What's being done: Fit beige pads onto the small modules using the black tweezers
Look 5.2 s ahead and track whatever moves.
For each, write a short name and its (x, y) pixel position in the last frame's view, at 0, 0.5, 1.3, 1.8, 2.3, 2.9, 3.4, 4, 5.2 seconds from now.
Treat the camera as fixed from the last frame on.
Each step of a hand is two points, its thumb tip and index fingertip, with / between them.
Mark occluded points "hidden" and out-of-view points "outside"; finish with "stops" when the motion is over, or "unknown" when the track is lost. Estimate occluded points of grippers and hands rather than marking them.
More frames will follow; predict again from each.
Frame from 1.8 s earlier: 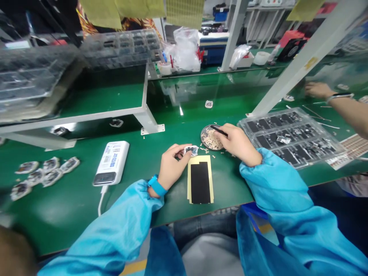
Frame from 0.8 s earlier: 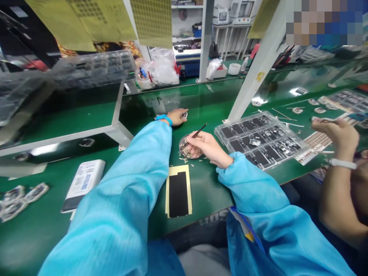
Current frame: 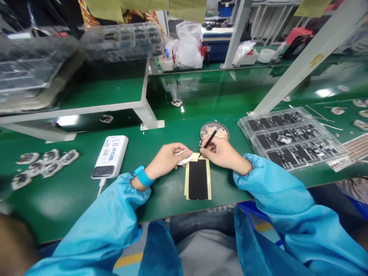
black tweezers: (209, 141) (210, 141) (214, 146) (214, 147) (214, 143) (211, 139) (210, 140) (231, 148) (200, 138)
small white module: (185, 159) (191, 160) (187, 155) (187, 154) (188, 153) (184, 150) (184, 150) (184, 150) (179, 145)
left hand: (194, 152)/(190, 155) (196, 157)/(193, 155) (192, 152)/(187, 148) (192, 152)/(188, 148) (191, 149)/(188, 147) (186, 145)/(185, 142) (185, 145)/(185, 142) (187, 147)/(184, 141) (175, 138)/(182, 137)
right hand: (201, 151)/(203, 148) (200, 151)/(202, 149) (202, 153)/(200, 149) (201, 153)/(200, 149) (201, 152)/(201, 148) (199, 149)/(202, 145) (199, 148)/(201, 146) (233, 132)/(229, 148) (190, 147)/(193, 145)

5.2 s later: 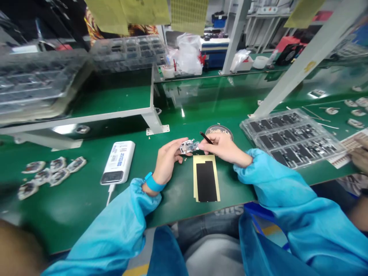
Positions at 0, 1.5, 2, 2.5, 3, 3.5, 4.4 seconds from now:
black tweezers: (207, 140) (208, 141) (206, 143) (208, 143) (211, 138) (206, 149) (217, 132)
left hand: (183, 140)/(188, 139) (197, 155)/(192, 139) (197, 154)/(196, 142) (198, 154)/(196, 147) stops
right hand: (198, 148)/(200, 147) (197, 150)/(200, 143) (193, 154)/(195, 149) (192, 154)/(198, 151) (202, 142)/(199, 143) (199, 154)/(197, 150) (210, 136)/(210, 135)

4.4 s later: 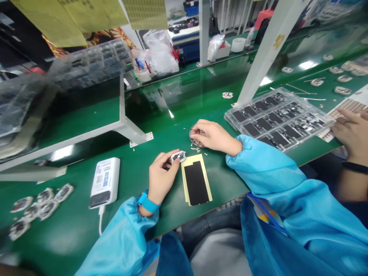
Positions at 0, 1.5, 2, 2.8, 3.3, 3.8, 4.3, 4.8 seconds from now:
black tweezers: (198, 132) (188, 154) (205, 125) (207, 114) (192, 140) (197, 141) (195, 141) (194, 144)
small white module: (178, 157) (178, 159) (176, 152) (155, 121) stops
small white module: (227, 95) (227, 95) (227, 95) (227, 95) (194, 108) (169, 164) (178, 168) (178, 165)
left hand: (180, 159)/(179, 151) (181, 161)/(183, 153) (176, 154)/(173, 145) (222, 103)/(207, 97) (192, 115)/(185, 110) (181, 158)/(180, 154) (185, 163)/(185, 159) (186, 163)/(185, 159)
right hand: (191, 137)/(192, 136) (183, 161)/(182, 157) (201, 128)/(201, 128) (202, 115)/(207, 132) (190, 146)/(200, 148) (190, 151)/(191, 149) (189, 153)/(191, 149) (189, 156)/(190, 151)

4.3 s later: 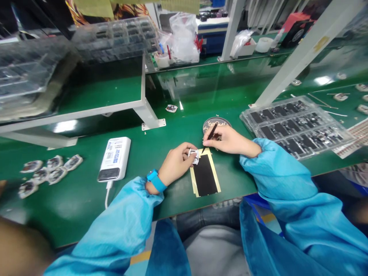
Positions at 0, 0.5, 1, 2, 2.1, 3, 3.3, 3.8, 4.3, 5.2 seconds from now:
black tweezers: (211, 134) (210, 136) (218, 132) (212, 138) (212, 138) (213, 133) (212, 131) (270, 118) (243, 124) (203, 133)
small white module: (194, 156) (194, 155) (192, 152) (193, 150) (193, 150) (190, 147) (186, 144) (195, 142) (194, 149) (182, 142)
left hand: (196, 154)/(196, 151) (197, 154)/(196, 151) (196, 150)/(193, 147) (197, 148)/(192, 146) (197, 147)/(192, 146) (193, 142)/(191, 143) (188, 139)/(187, 138) (189, 143)/(185, 135) (196, 149)/(193, 142) (183, 135)/(185, 137)
right hand: (204, 145)/(205, 141) (203, 147)/(203, 143) (205, 144)/(205, 140) (203, 146)/(202, 142) (203, 146)/(202, 142) (202, 143)/(203, 138) (204, 139)/(206, 136) (274, 102)/(259, 120) unknown

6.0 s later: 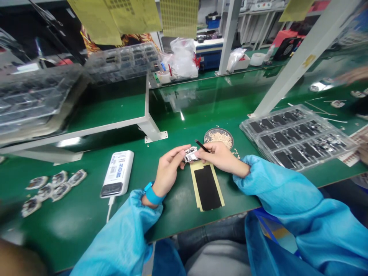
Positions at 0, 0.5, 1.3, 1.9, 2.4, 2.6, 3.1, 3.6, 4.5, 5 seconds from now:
black tweezers: (203, 147) (204, 146) (205, 148) (205, 146) (201, 145) (209, 139) (202, 154) (219, 133) (212, 134) (216, 132)
small white module: (191, 155) (189, 154) (191, 154) (193, 155) (191, 151) (189, 153) (188, 155) (187, 152) (173, 132) (167, 122)
left hand: (185, 152)/(189, 146) (193, 160)/(189, 145) (195, 162)/(192, 146) (197, 160)/(197, 152) (194, 156)/(192, 149) (191, 156)/(192, 150) (192, 158)/(193, 152) (189, 155)/(185, 145) (194, 128)/(186, 116) (227, 112)/(224, 102)
right hand: (194, 157)/(197, 159) (194, 157)/(200, 154) (193, 159)/(196, 148) (190, 160)/(200, 157) (191, 158)/(193, 151) (197, 149)/(197, 144) (197, 158)/(194, 155) (214, 136)/(215, 139) (210, 135)/(210, 139) (213, 133)/(212, 135)

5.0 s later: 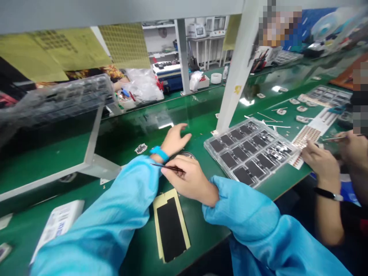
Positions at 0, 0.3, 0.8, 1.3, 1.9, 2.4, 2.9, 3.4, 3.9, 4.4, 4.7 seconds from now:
black tweezers: (168, 168) (165, 171) (173, 161) (165, 185) (170, 179) (167, 184) (167, 185) (167, 186) (167, 186) (164, 189) (167, 185)
small white module: (218, 116) (218, 116) (195, 124) (139, 202) (158, 210) stops
left hand: (190, 135)/(187, 125) (217, 124)/(213, 115) (197, 130)/(196, 121) (142, 194)/(148, 183) (161, 206)/(167, 198) (161, 206)/(163, 199) (161, 206)/(164, 199) (161, 206)/(163, 199) (161, 206)/(163, 199) (159, 208)/(163, 198) (157, 206)/(163, 198)
right hand: (163, 172)/(165, 171) (165, 174)/(164, 169) (167, 170)/(168, 177) (153, 200)/(160, 192) (164, 195)/(167, 186) (158, 201)/(160, 194) (158, 203)/(159, 197) (158, 202)/(159, 197) (157, 204)/(158, 198) stops

